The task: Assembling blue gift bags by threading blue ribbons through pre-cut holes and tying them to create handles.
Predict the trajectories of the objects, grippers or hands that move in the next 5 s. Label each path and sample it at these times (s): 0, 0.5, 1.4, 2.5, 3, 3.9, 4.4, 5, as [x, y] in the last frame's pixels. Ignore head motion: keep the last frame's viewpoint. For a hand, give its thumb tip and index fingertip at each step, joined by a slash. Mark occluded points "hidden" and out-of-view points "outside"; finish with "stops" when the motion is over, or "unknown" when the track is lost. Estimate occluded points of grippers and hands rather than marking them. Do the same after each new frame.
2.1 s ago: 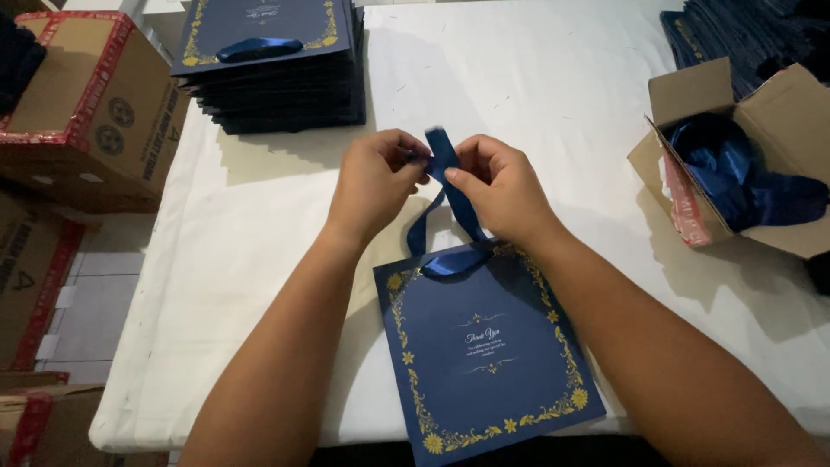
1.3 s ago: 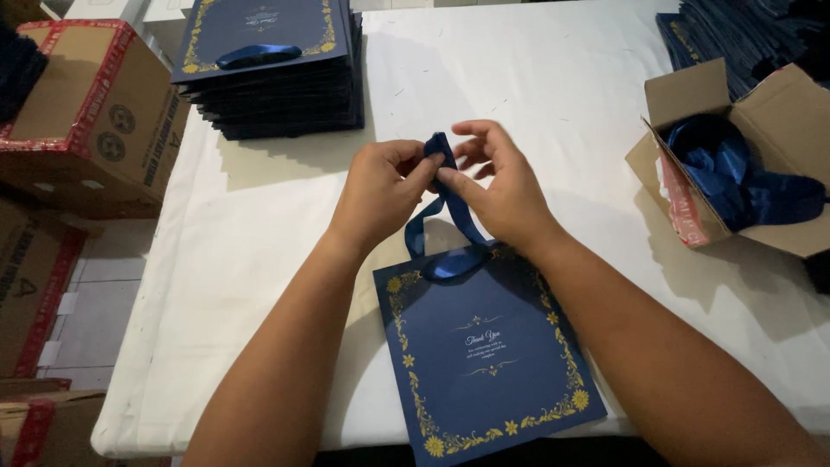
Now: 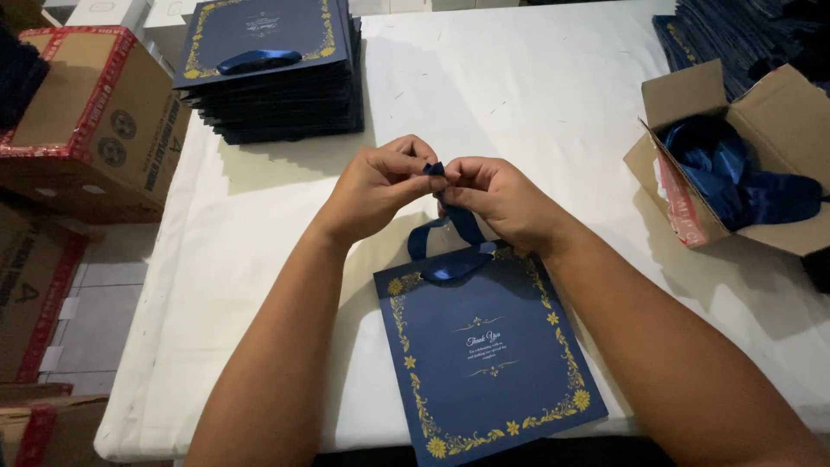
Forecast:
navy gift bag with gold floral border: [486, 348] [475, 329] [465, 313] [461, 280] [461, 290] [462, 301] [466, 298] [471, 296]
blue satin ribbon: [456, 221] [450, 208] [436, 204] [440, 184] [439, 183] [431, 191] [434, 196] [436, 202]
left hand: [450, 188]/[455, 175] [423, 148]/[436, 142] [423, 133]/[431, 129] [426, 191]/[426, 112] [428, 194]/[436, 111] [425, 195]/[434, 97] [441, 192]/[437, 111] [435, 192]/[438, 121]
right hand: [439, 192]/[440, 195] [444, 195]/[448, 183] [453, 197]/[439, 209] [434, 173]/[445, 185] [435, 183]/[446, 192] [438, 190]/[444, 195] [455, 184]/[448, 191] [454, 191]/[444, 194]

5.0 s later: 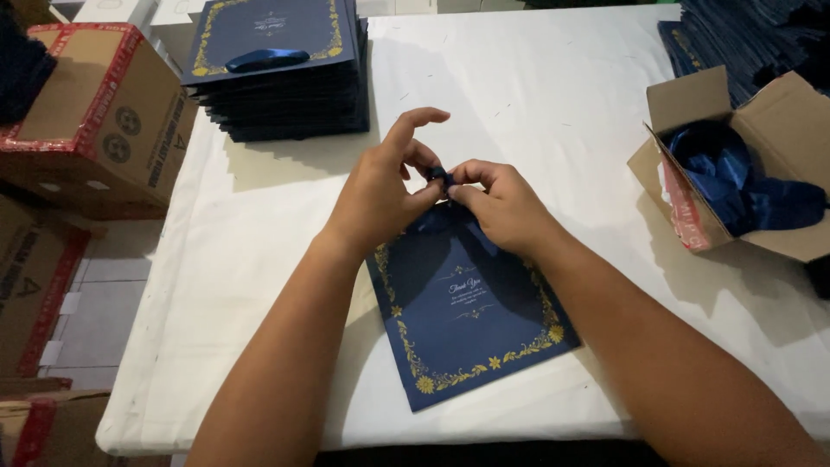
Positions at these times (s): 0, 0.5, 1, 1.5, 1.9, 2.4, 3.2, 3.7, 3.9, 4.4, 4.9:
blue satin ribbon: [440, 201] [440, 200] [443, 199] [439, 200] [442, 198] [449, 194] [445, 196] [446, 199] [447, 205] [462, 188] [460, 189]
left hand: [438, 191]/[443, 121] [438, 184]/[444, 126] [441, 179]/[447, 127] [437, 169]/[432, 131] [445, 170]/[438, 129] [462, 164]/[466, 152] [430, 138]/[440, 141] [445, 146]/[453, 149] [448, 143]/[453, 144] [474, 184]/[481, 158] [464, 181]/[469, 177]
right hand: [458, 191]/[447, 194] [451, 185]/[449, 193] [457, 172]/[470, 182] [453, 164]/[448, 173] [459, 167]/[458, 147] [469, 169]/[470, 165] [459, 159]/[457, 159] [453, 174]/[451, 171] [457, 166]/[446, 177] [458, 157]/[461, 162] [455, 158]/[459, 159]

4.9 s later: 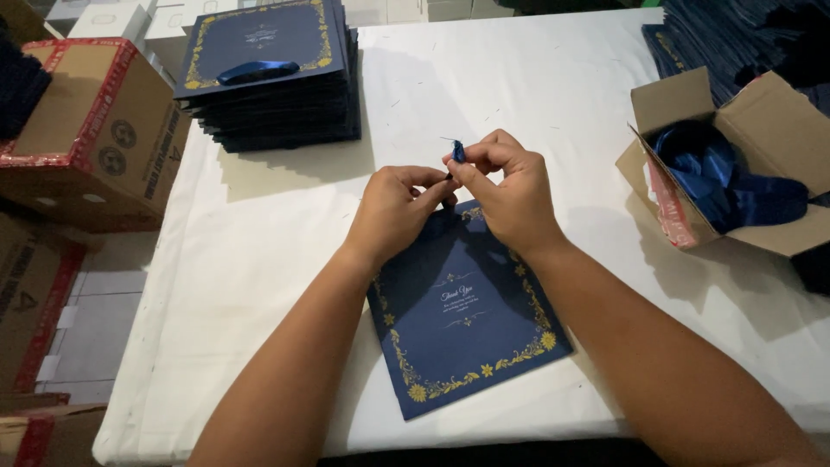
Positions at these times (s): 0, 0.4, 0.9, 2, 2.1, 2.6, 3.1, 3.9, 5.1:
left hand: [455, 186]/[460, 182] [459, 184]/[456, 158] [443, 172]/[451, 165] [447, 167]/[452, 170] [442, 168]/[450, 169] [439, 169]/[448, 170] [453, 175]/[453, 169] [450, 176]/[455, 174] [451, 177]/[459, 184]
right hand: [445, 165]/[449, 165] [453, 162]/[467, 147] [464, 154]/[460, 163] [459, 161]/[461, 164] [458, 163]/[460, 166] [455, 166]/[456, 169] [467, 164]/[470, 170] [447, 174]/[451, 156] [442, 181]/[448, 165]

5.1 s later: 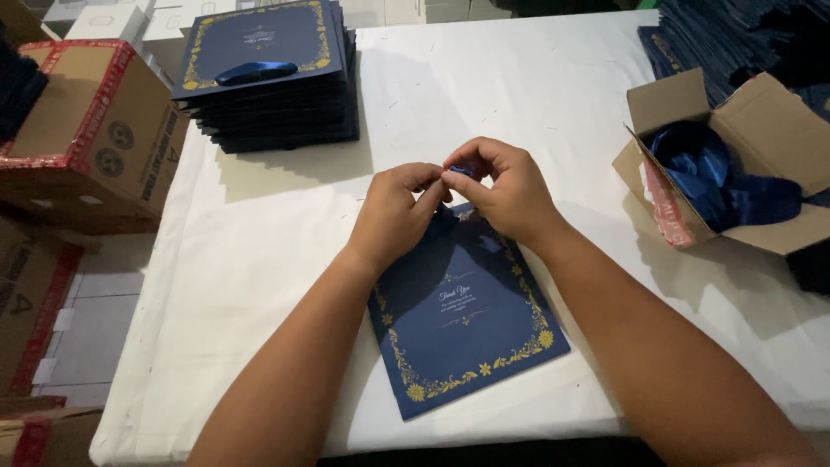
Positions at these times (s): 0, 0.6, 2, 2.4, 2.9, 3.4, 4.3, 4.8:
navy gift bag with gold floral border: [459, 306] [459, 306] [459, 306] [459, 306] [459, 306] [453, 316] [563, 438] outside
blue satin ribbon: [444, 208] [440, 206] [445, 209] [443, 206] [447, 203] [415, 219] outside outside
left hand: [448, 176]/[455, 183] [443, 171]/[454, 182] [449, 178]/[460, 188] [448, 174]/[458, 186] [450, 178]/[461, 186] [404, 245]/[387, 251] outside outside
right hand: [439, 180]/[444, 165] [455, 158]/[454, 153] [452, 173]/[454, 158] [466, 147]/[463, 156] [473, 142]/[472, 157] [433, 195]/[441, 153] outside/[558, 447] outside/[542, 453]

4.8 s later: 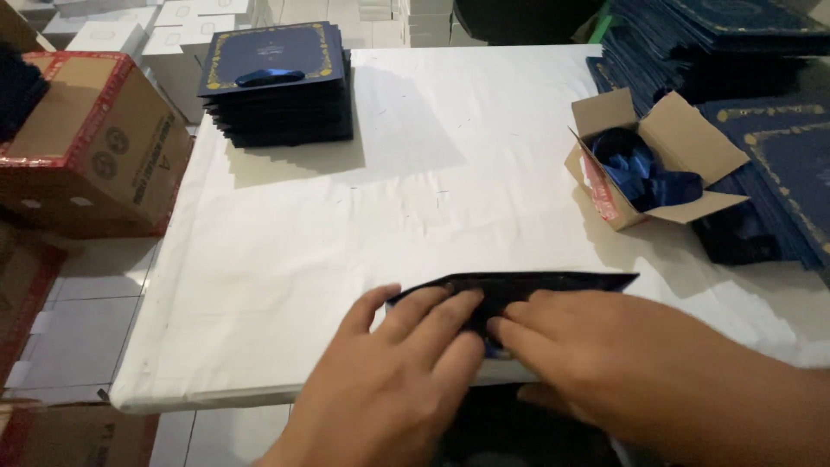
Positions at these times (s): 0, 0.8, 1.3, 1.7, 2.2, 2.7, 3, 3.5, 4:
navy gift bag with gold floral border: [506, 344] [533, 177] [456, 244] [457, 259] stops
blue satin ribbon: [494, 348] [444, 133] hidden hidden hidden hidden hidden hidden hidden
blue satin ribbon: hidden hidden hidden hidden [650, 140] [532, 162] [440, 179] [526, 209] [560, 228]
left hand: [462, 373]/[465, 348] [435, 191]/[395, 135] [474, 219]/[461, 174] [472, 239]/[469, 189] [469, 235]/[468, 184] [465, 227]/[456, 161] [432, 181]/[427, 153] [412, 168]/[420, 171] [438, 186]/[447, 186]
right hand: [533, 397]/[498, 333] [561, 261]/[582, 231] [472, 306]/[470, 225] [635, 146]/[658, 134] [675, 114]/[663, 108] [609, 2]/[638, 18] [445, 160]/[462, 161] [630, 247]/[612, 263] [626, 281]/[657, 255]

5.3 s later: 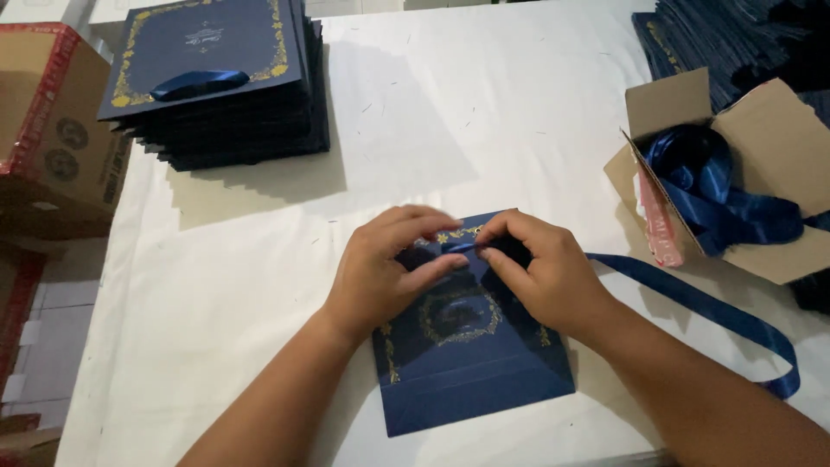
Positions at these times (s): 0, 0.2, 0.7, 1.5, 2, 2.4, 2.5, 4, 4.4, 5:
left hand: [456, 250]/[457, 228] [449, 252]/[457, 237] [456, 254]/[463, 238] [456, 257]/[462, 240] [456, 259]/[460, 248] [459, 261]/[464, 252] [459, 260]/[463, 252] [456, 270]/[465, 261] [460, 260]/[456, 256] [455, 267]/[460, 276]
right hand: [488, 251]/[477, 243] [483, 260]/[475, 243] [477, 257]/[467, 250] [475, 257]/[465, 254] [477, 254]/[467, 251] [478, 253]/[471, 254] [478, 253]/[469, 252] [474, 257]/[465, 257] [475, 257]/[468, 259] [467, 274]/[462, 270]

